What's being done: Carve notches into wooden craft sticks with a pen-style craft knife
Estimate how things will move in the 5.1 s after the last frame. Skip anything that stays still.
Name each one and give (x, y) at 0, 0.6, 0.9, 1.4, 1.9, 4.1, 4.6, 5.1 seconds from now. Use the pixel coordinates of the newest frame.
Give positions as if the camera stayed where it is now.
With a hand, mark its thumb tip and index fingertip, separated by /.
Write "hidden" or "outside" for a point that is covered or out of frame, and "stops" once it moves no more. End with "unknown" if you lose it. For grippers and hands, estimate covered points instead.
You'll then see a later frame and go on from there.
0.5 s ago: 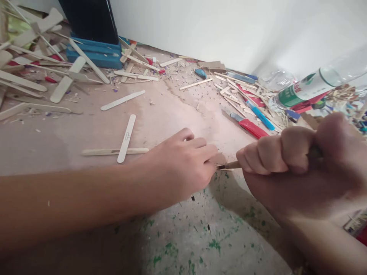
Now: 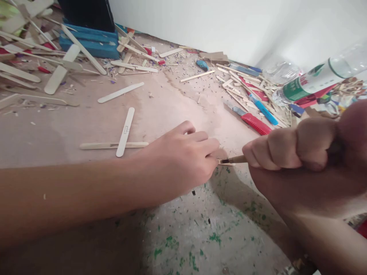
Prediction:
pen-style craft knife: (240, 159) (235, 160) (234, 160) (234, 161) (232, 172) hidden (248, 165) (244, 163)
left hand: (207, 156)/(203, 166) (209, 157)/(205, 164) (208, 158)/(201, 165) (206, 155)/(201, 166) (204, 160)/(202, 166) (201, 162)/(202, 169) (202, 161)/(201, 168) (204, 185)/(202, 175)

